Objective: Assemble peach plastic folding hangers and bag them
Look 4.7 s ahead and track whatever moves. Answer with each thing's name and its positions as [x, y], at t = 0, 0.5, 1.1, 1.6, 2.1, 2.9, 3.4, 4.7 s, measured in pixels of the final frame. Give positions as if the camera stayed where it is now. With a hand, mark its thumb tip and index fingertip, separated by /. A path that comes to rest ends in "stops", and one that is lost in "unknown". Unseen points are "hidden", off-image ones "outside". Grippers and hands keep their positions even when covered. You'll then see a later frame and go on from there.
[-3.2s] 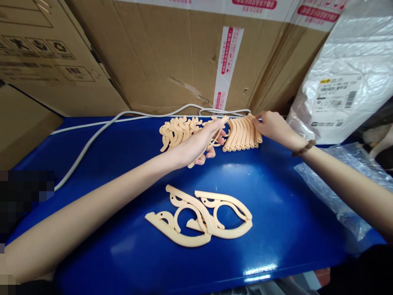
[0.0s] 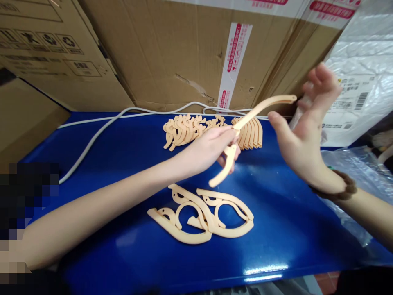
peach folding hanger: [249, 117] [235, 134] [234, 123] [248, 119] [248, 124] [259, 100] [220, 133] [241, 130]
small peach hanger end piece: [224, 168] [219, 156] [216, 135] [183, 124] [181, 128] hidden hidden hidden
left hand: [239, 133]/[236, 146] [235, 131]/[232, 146] [222, 123]/[220, 134] [185, 111]/[186, 117] [186, 116]/[182, 112] [211, 137]/[212, 120] [224, 132]/[227, 140] [213, 194]/[219, 185]
right hand: [271, 116]/[301, 70] [248, 138]/[238, 128] [232, 130]/[223, 120] [239, 111]/[238, 113] [240, 117]/[242, 115] [252, 85]/[251, 84] [221, 153]/[213, 137] [240, 117]/[240, 117]

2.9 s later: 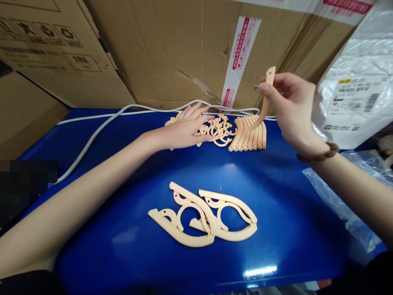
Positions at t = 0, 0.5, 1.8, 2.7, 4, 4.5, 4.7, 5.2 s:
peach folding hanger: [266, 100] [225, 133] [245, 130] hidden hidden hidden hidden hidden
peach folding hanger: [232, 216] [232, 216] [232, 216] [231, 214] [249, 169] [301, 175] [321, 165] [241, 121]
small peach hanger end piece: hidden hidden hidden hidden [227, 160] [228, 141] [199, 128] hidden
left hand: [214, 137]/[215, 119] [229, 132]/[232, 141] [216, 196]/[222, 187] [216, 194]/[213, 191] [232, 135]/[230, 147] [232, 117]/[226, 127] [205, 113]/[198, 123] [236, 117]/[228, 140]
right hand: [260, 83]/[258, 82] [225, 154]/[217, 138] [244, 117]/[244, 117] [243, 140]/[239, 132] [246, 141]/[244, 142] [255, 133]/[260, 147] [263, 109]/[246, 128] [293, 91]/[298, 84]

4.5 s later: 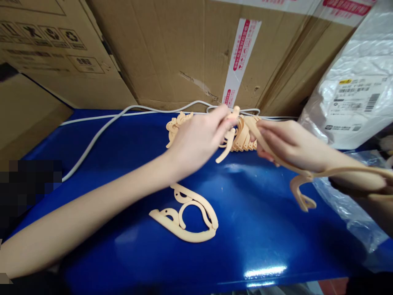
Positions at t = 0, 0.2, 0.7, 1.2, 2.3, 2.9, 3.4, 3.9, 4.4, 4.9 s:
peach folding hanger: [301, 174] [321, 165] [242, 121] [226, 124] [224, 131] [222, 127] [211, 135] [210, 135] stops
peach curved hanger arm: hidden hidden hidden [255, 115] [241, 147] [262, 141] [260, 126] [256, 128] [250, 127] [245, 130]
small peach hanger end piece: [228, 141] [200, 128] hidden hidden hidden hidden hidden hidden hidden hidden
left hand: [233, 117]/[227, 127] [206, 114]/[199, 124] [237, 117]/[229, 140] [240, 143]/[243, 118] [232, 152]/[238, 138] [232, 142]/[237, 132] [229, 127]/[231, 129] [223, 105]/[229, 128] [224, 107]/[229, 131] [223, 108]/[229, 133]
right hand: [255, 133]/[261, 147] [263, 109]/[246, 128] [293, 91]/[298, 84] [256, 119]/[257, 115] [239, 129]/[239, 127] [242, 121]/[242, 134] [253, 109]/[255, 110] [246, 115]/[247, 116] [238, 122]/[248, 114] [235, 128]/[246, 122]

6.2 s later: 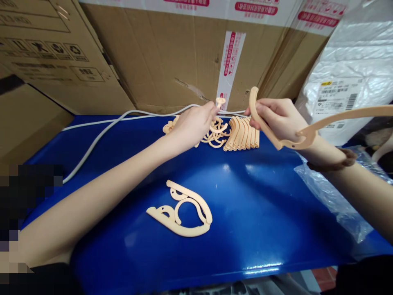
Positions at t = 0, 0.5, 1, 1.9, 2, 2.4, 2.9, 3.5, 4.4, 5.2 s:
peach folding hanger: [279, 141] [251, 110] [237, 114] [253, 130] [252, 132] hidden hidden hidden hidden hidden
peach folding hanger: [184, 210] [184, 210] [184, 210] [184, 210] [184, 210] [184, 210] [196, 202] [214, 182] hidden [212, 132]
small peach hanger end piece: hidden [209, 139] [213, 132] [168, 132] [168, 134] [168, 134] [168, 134] hidden hidden hidden
small peach hanger end piece: hidden hidden hidden hidden hidden hidden hidden [212, 159] [173, 128] hidden
left hand: [216, 109]/[216, 117] [238, 112]/[235, 132] [224, 111]/[230, 119] [169, 126]/[165, 127] [172, 128]/[164, 128] [180, 136]/[168, 129] [177, 183]/[177, 180] [226, 136]/[217, 147] [177, 113]/[176, 121] [226, 137]/[228, 130]
right hand: [251, 107]/[247, 120] [276, 94]/[286, 88] [247, 115]/[237, 117] [260, 131]/[252, 131] [257, 135]/[249, 135] [253, 138]/[246, 137] [250, 136]/[243, 133] [224, 149]/[224, 148] unknown

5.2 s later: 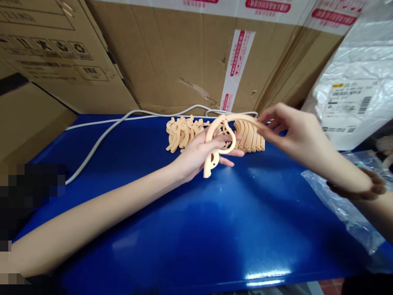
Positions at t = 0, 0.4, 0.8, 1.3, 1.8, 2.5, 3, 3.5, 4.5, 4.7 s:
peach folding hanger: [218, 135] [216, 146] [227, 152] [217, 168] [211, 166] [236, 136] [253, 129] [284, 149] [249, 119] [246, 138]
peach curved hanger arm: [252, 120] [245, 132] [264, 133] [258, 132] [257, 131] hidden hidden hidden hidden hidden
peach hanger hook: hidden hidden hidden hidden hidden [215, 146] [216, 149] [222, 119] hidden hidden
small peach hanger end piece: hidden hidden hidden hidden hidden hidden hidden [310, 189] [218, 140] [223, 154]
left hand: [233, 141]/[235, 133] [230, 162]/[234, 153] [242, 153]/[231, 160] [242, 145]/[223, 159] [239, 142]/[216, 156] [220, 122]/[219, 138] [224, 124]/[217, 144] [225, 117]/[223, 130] [230, 131]/[237, 130] [238, 146]/[241, 149]
right hand: [259, 128]/[261, 123] [243, 133]/[246, 142] [256, 122]/[257, 120] [253, 119]/[254, 117] [251, 118]/[254, 118] [233, 139]/[231, 134] [247, 130]/[242, 126] [265, 114]/[253, 122] [264, 124]/[259, 120] [254, 139]/[249, 138]

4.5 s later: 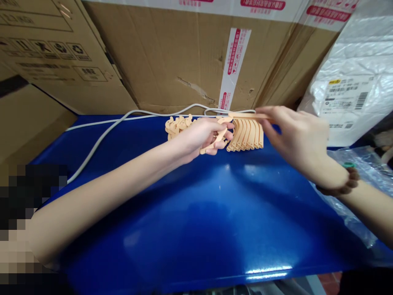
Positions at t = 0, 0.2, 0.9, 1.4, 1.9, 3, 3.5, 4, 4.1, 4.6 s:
peach folding hanger: [246, 116] [243, 135] [264, 115] [259, 132] [257, 132] hidden hidden hidden hidden hidden
small peach hanger end piece: [215, 138] [220, 151] [202, 129] [191, 134] hidden hidden hidden hidden hidden hidden
left hand: [227, 128]/[234, 127] [235, 143]/[237, 145] [208, 109]/[210, 126] [195, 119]/[187, 117] [204, 128]/[199, 114] [224, 160]/[226, 148] [219, 175]/[223, 165] [215, 180]/[218, 165] [215, 179]/[218, 165] [214, 178]/[217, 161]
right hand: [261, 121]/[256, 117] [251, 136]/[247, 136] [261, 115]/[262, 120] [261, 136]/[258, 134] [258, 136]/[258, 136] unknown

